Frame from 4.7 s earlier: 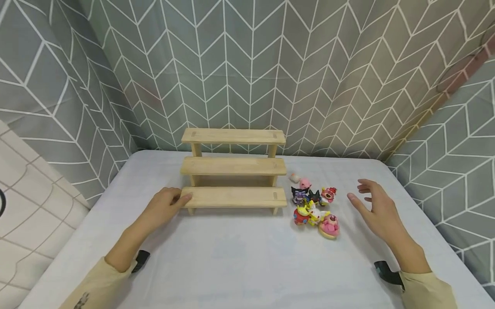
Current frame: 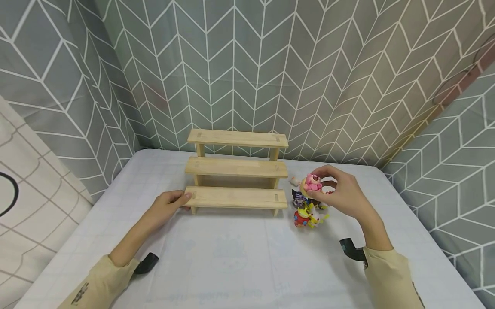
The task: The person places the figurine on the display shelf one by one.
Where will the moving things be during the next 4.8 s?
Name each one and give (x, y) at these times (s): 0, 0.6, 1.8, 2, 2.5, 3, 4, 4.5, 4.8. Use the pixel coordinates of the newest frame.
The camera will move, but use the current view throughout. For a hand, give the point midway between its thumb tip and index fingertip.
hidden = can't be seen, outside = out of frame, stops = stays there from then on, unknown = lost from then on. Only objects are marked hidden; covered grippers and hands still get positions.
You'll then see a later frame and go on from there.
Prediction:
pink bear figurine on round yellow base: (312, 185) (299, 178) (258, 172) (249, 172) (239, 173) (230, 176) (232, 157) (233, 152) (233, 147)
right hand: (309, 186) (296, 179) (255, 173) (245, 173) (235, 173) (225, 177) (228, 157) (229, 150) (229, 145)

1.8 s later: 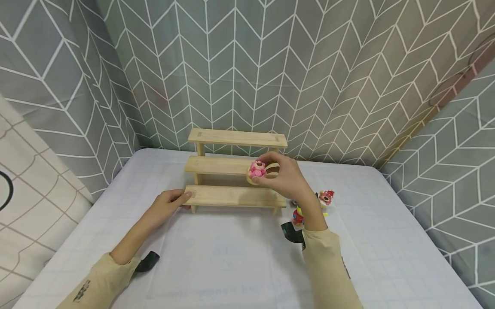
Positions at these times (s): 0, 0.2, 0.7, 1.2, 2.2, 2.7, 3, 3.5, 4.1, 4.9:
pink bear figurine on round yellow base: (258, 171) (249, 171) (239, 171) (230, 174) (232, 156) (233, 151) (234, 147) (233, 144) (234, 139) (233, 135)
right hand: (254, 172) (245, 172) (235, 172) (226, 176) (228, 156) (229, 150) (229, 145) (229, 141) (233, 138) (236, 138)

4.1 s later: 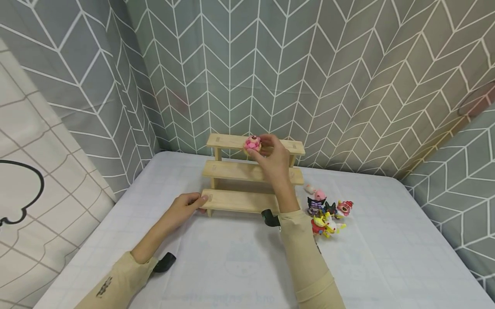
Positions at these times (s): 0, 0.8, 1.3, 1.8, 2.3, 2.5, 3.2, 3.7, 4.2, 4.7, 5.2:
right hand: (252, 143) (254, 144) (251, 143) (255, 144) (266, 141) (273, 141) (306, 147) (335, 156) (362, 164) (374, 176) (361, 186)

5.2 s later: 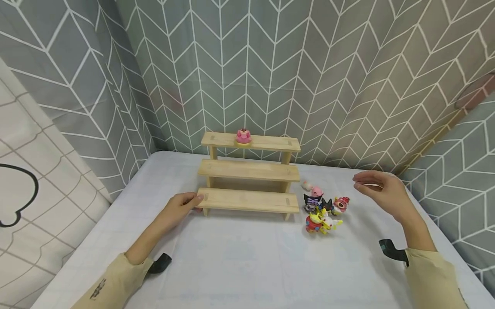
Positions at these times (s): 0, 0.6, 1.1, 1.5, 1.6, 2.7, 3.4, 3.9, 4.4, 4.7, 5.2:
pink bear figurine with red hat: (340, 204) (340, 203) (341, 204) (346, 197) (346, 196) (350, 182) (345, 178) (335, 174) (324, 170) (315, 168) (305, 165)
right hand: (356, 182) (340, 200) (337, 207) (342, 201) (343, 200) (348, 186) (342, 183) (333, 178) (320, 173) (311, 173) (301, 169)

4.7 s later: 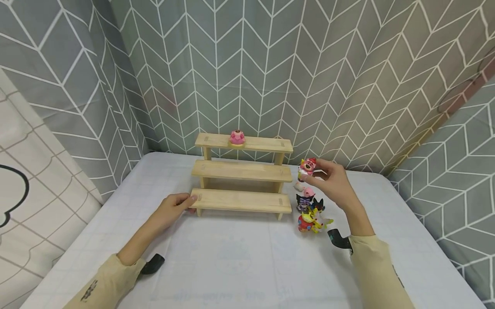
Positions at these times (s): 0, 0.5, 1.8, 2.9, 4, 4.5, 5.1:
pink bear figurine with red hat: (307, 168) (297, 165) (280, 154) (273, 142) (265, 136) stops
right hand: (304, 173) (293, 169) (277, 156) (271, 145) (263, 137) stops

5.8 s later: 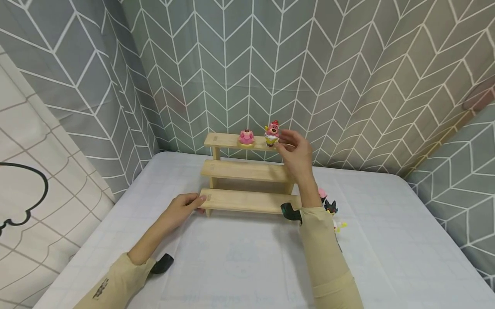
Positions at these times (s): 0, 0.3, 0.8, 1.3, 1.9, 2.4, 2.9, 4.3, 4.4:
right hand: (278, 137) (285, 137) (303, 137) (317, 146) (334, 165) (347, 172) (357, 178) (345, 194) (346, 195)

